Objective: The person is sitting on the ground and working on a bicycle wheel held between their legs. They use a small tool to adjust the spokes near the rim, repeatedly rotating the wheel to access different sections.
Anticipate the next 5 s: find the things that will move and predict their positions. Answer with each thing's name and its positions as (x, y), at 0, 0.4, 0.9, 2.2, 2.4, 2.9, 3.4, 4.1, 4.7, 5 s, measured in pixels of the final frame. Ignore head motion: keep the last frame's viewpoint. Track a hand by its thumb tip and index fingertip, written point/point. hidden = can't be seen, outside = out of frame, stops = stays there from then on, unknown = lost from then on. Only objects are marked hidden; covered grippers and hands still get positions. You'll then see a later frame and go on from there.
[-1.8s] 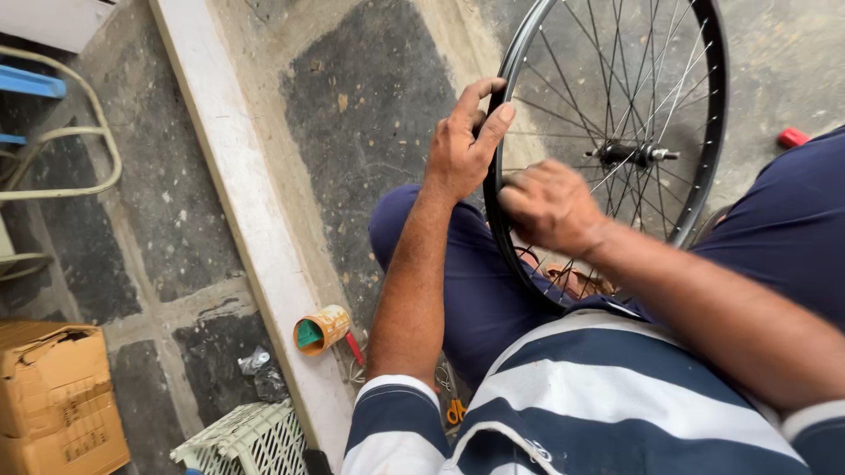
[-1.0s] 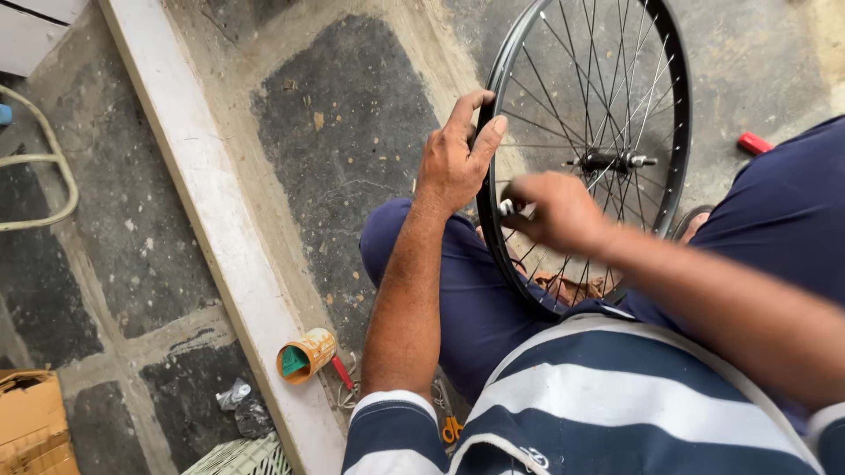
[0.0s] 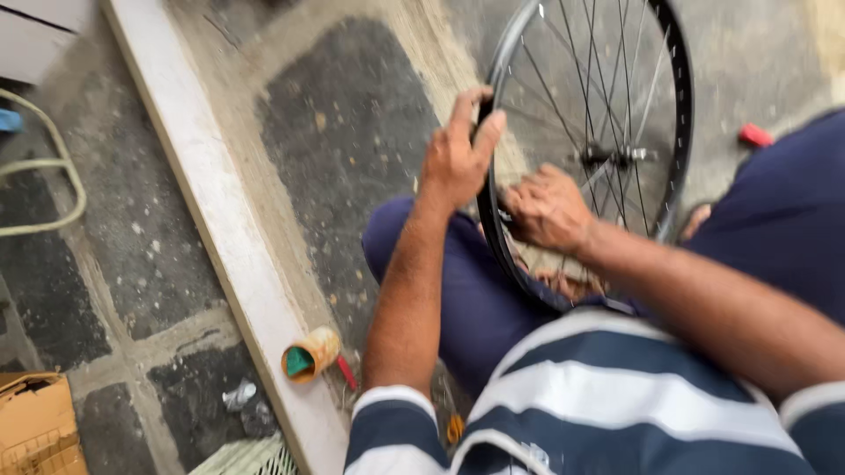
small round metal spoke wrench: (506, 212) (506, 212) (512, 214) (524, 206) (508, 206) (517, 207) (504, 221) (506, 219) (508, 213) (509, 209)
right hand: (511, 211)/(513, 202) (511, 208)/(514, 198) (511, 221)/(492, 202) (522, 216)/(521, 197) (505, 207)/(495, 189) (517, 217)/(515, 199) (499, 207)/(513, 204) (508, 206)/(514, 201) (507, 213)/(515, 206) (513, 220)/(499, 195)

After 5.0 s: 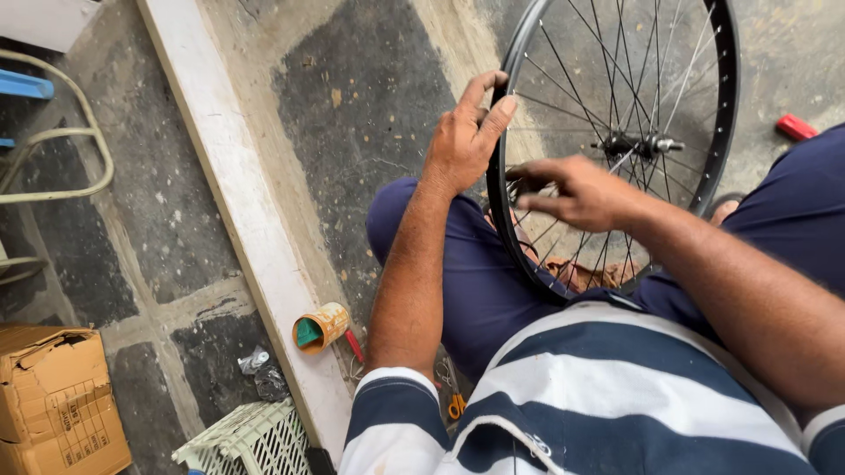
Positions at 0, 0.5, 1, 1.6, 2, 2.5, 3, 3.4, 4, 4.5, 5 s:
black spoked bicycle wheel: (617, 141) (611, 142) (608, 141) (609, 142) (610, 140) (581, 138) (585, 133) (590, 135) (594, 136) (595, 142) (595, 144)
small round metal spoke wrench: (515, 195) (522, 195) (506, 202) (515, 194) (512, 194) (492, 178) (497, 181) (496, 183) (507, 185) (506, 189) (503, 194)
left hand: (511, 103)/(501, 77) (505, 103)/(495, 77) (505, 102)/(495, 78) (505, 104)/(496, 79) (529, 54)/(517, 17) (492, 114)/(475, 76) (495, 114)/(478, 72) (494, 114)/(477, 72) (500, 115)/(486, 74) stops
right hand: (518, 207)/(505, 180) (515, 206)/(525, 189) (506, 188)/(520, 188) (511, 212)/(515, 185) (512, 190)/(510, 190) (493, 177)/(490, 167) (508, 195)/(505, 182) (502, 194)/(504, 183) (503, 187)/(498, 160) (508, 214)/(512, 185) (510, 201)/(495, 183)

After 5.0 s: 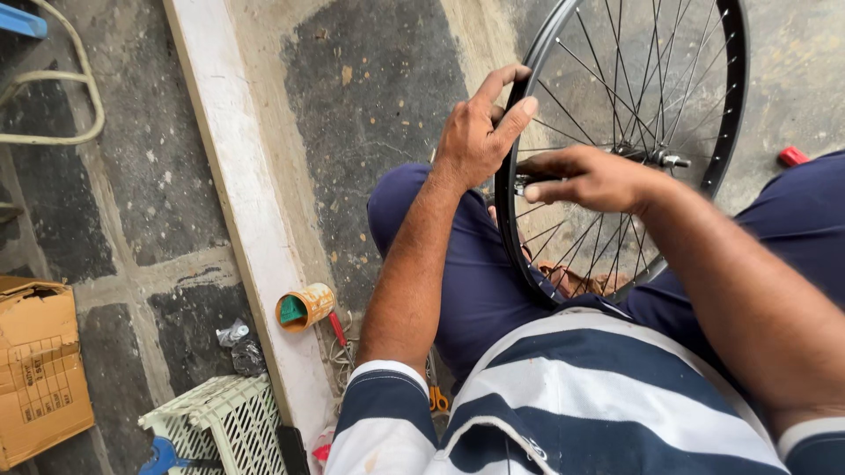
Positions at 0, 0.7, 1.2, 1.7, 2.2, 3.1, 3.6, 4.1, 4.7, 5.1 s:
black spoked bicycle wheel: (625, 145) (633, 135) (637, 136) (642, 138) (638, 136) (639, 141) (622, 146) (617, 140) (624, 140) (629, 141)
left hand: (531, 103)/(522, 68) (535, 98)/(528, 61) (536, 100)/(526, 63) (535, 99)/(526, 62) (541, 105)/(532, 68) (542, 101)/(530, 64) (565, 40)/(553, 1) (519, 101)/(507, 64) (526, 102)/(516, 63) (527, 104)/(516, 63)
right hand: (529, 195)/(515, 175) (525, 193)/(519, 163) (527, 180)/(527, 162) (512, 175)/(522, 170) (527, 198)/(519, 175) (529, 198)/(516, 172) (519, 188)/(521, 178) (511, 185)/(510, 170) (525, 188)/(522, 176) (526, 188)/(525, 180)

